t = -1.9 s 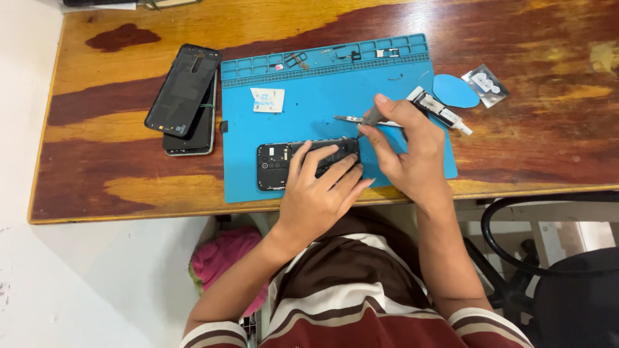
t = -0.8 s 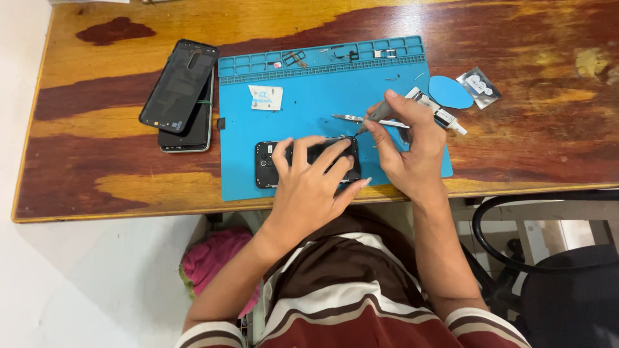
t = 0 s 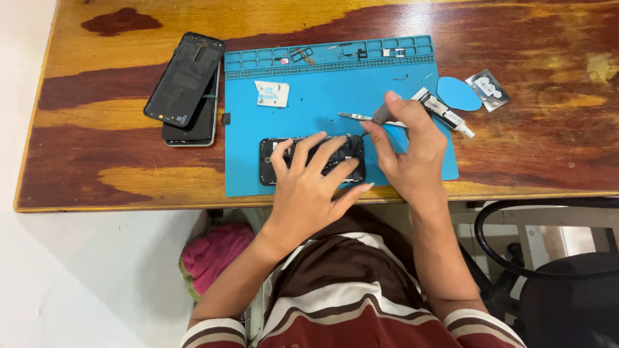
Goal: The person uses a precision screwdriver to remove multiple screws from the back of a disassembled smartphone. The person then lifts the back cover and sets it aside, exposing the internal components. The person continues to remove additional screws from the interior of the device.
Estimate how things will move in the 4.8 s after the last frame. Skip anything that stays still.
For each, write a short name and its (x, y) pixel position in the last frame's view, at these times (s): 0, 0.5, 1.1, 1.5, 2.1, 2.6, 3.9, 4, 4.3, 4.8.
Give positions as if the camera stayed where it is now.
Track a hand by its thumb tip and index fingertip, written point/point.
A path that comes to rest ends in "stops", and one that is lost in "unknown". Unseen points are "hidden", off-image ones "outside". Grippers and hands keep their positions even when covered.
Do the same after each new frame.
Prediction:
grey precision screwdriver: (380, 116) (391, 113) (402, 107) (399, 108) (402, 118) (403, 147) (372, 165) (372, 166) (369, 170) (374, 163)
left hand: (366, 188)/(351, 164) (373, 190)/(360, 156) (281, 109)/(278, 104) (271, 103)/(262, 102) (341, 128)/(335, 129) (334, 129)/(343, 140) (365, 201)/(356, 169) (364, 200)/(356, 169) (360, 200)/(343, 153) (293, 121)/(286, 101)
right hand: (366, 121)/(389, 94) (381, 119)/(413, 96) (391, 111)/(425, 87) (389, 112)/(424, 83) (391, 122)/(434, 103) (396, 145)/(457, 144) (368, 169)/(376, 149) (368, 171)/(374, 150) (374, 197)/(379, 167) (362, 171)/(380, 146)

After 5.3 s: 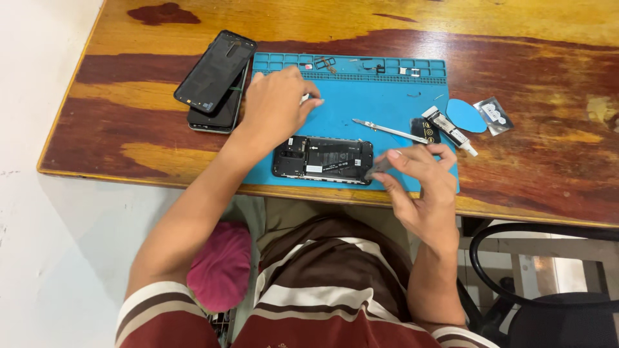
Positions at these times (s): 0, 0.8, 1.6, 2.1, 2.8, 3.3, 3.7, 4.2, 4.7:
grey precision screwdriver: (380, 166) (425, 148) (415, 153) (386, 155) (390, 153) (397, 125) (392, 124) (390, 124) (398, 129)
left hand: (317, 104)/(315, 99) (352, 120)/(344, 122) (345, 131)/(351, 137) (330, 124)/(341, 132) (335, 125)/(343, 132) (372, 166)/(367, 140) (372, 166)/(365, 143) (373, 163)/(366, 140) (362, 147)/(356, 141)
right hand: (374, 173)/(390, 153) (422, 152)/(463, 137) (415, 155)/(461, 160) (387, 161)/(428, 167) (390, 156)/(432, 150) (399, 129)/(415, 112) (391, 128)/(405, 110) (391, 127)/(403, 110) (397, 139)/(426, 119)

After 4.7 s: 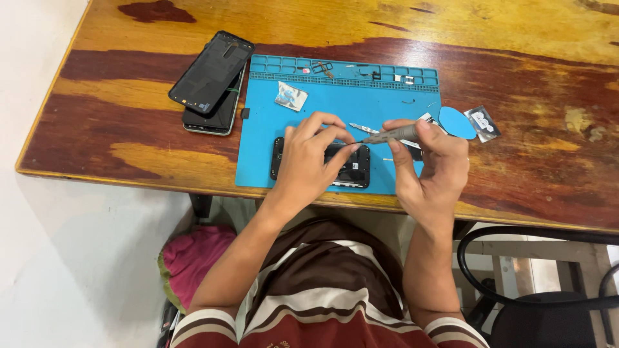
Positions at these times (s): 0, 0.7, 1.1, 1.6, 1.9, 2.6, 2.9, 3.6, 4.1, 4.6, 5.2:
grey precision screwdriver: (393, 134) (388, 142) (387, 140) (384, 139) (383, 139) (381, 131) (380, 129) (367, 128) (378, 121) stops
left hand: (356, 151)/(350, 145) (354, 154)/(345, 146) (361, 162)/(355, 148) (369, 171)/(359, 150) (368, 171)/(359, 150) (286, 125)/(294, 109) (295, 123)/(297, 111) (305, 116)/(298, 106) (371, 191)/(356, 151) (377, 195)/(360, 155) (370, 189)/(360, 153)
right hand: (390, 143)/(421, 125) (388, 149)/(420, 134) (385, 147)/(407, 129) (385, 143)/(400, 127) (383, 144)/(397, 127) (382, 139)/(396, 115) (379, 131)/(393, 108) (363, 135)/(372, 110) (378, 125)/(391, 97) (367, 127)/(387, 99) (359, 132)/(390, 99)

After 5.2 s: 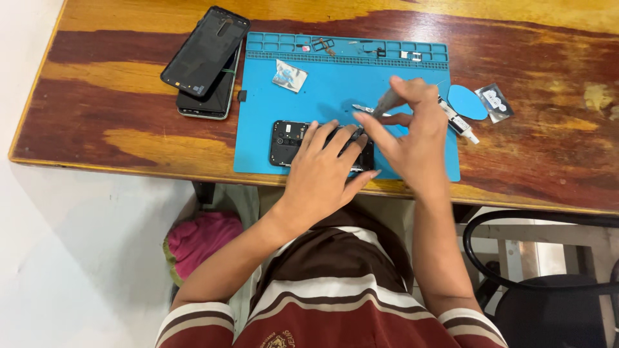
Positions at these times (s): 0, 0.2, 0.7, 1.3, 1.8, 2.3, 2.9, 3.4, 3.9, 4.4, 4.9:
grey precision screwdriver: (383, 104) (386, 106) (375, 111) (404, 99) (398, 105) (399, 98) (400, 98) (401, 98) (406, 107) (410, 130) (410, 128)
left hand: (373, 174)/(364, 137) (372, 176)/(362, 139) (377, 138)/(354, 111) (364, 133)/(361, 126) (338, 115)/(344, 111) (336, 90)/(329, 91) (297, 86)/(300, 85) (303, 82)/(295, 80) (323, 79)/(326, 96) (336, 103)/(346, 123) (343, 108)/(346, 127)
right hand: (362, 115)/(395, 79) (372, 108)/(396, 81) (378, 96)/(387, 91) (414, 81)/(420, 82) (407, 84)/(414, 80) (393, 93)/(412, 67) (399, 92)/(415, 69) (398, 93)/(415, 74) (399, 109)/(442, 94) (401, 127)/(461, 128) (402, 127)/(460, 128)

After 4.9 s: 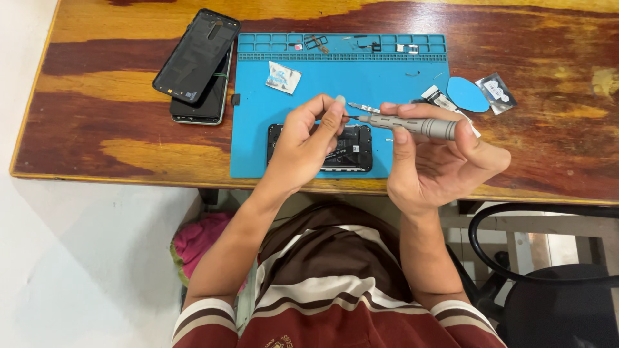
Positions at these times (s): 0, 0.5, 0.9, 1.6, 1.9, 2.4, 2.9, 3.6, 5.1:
grey precision screwdriver: (408, 125) (407, 122) (393, 122) (379, 125) (380, 127) (387, 121) (380, 116) (416, 129) (393, 108)
left hand: (340, 105)/(344, 125) (369, 166)/(365, 140) (372, 175)/(365, 142) (373, 166)/(366, 132) (375, 168)/(365, 128) (346, 136)/(329, 98) (290, 96)/(292, 93) (329, 102)/(333, 118) (351, 139)/(361, 125)
right hand: (400, 124)/(459, 123) (400, 127)/(440, 105) (386, 126)/(413, 103) (385, 136)/(391, 107) (378, 133)/(389, 107) (385, 128)/(403, 107) (378, 122)/(393, 96) (410, 131)/(466, 126) (393, 112)/(411, 90)

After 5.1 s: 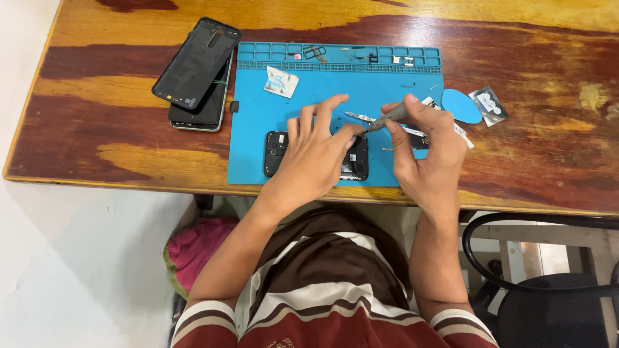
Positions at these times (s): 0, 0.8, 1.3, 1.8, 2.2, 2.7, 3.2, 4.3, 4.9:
grey precision screwdriver: (390, 117) (377, 117) (377, 116) (386, 114) (376, 117) (408, 105) (388, 115) (388, 119) (376, 130)
left hand: (348, 146)/(358, 133) (345, 144)/(358, 126) (347, 136)/(357, 113) (336, 125)/(347, 99) (295, 100)/(297, 91) (289, 96)/(281, 94) (335, 131)/(322, 130) (346, 150)/(336, 146) (327, 143)/(329, 143)
right hand: (389, 121)/(407, 100) (374, 135)/(390, 105) (372, 127)/(385, 104) (373, 116)/(398, 92) (373, 122)/(384, 99) (398, 111)/(434, 91) (380, 122)/(406, 97) (370, 114)/(399, 95) (364, 145)/(386, 111)

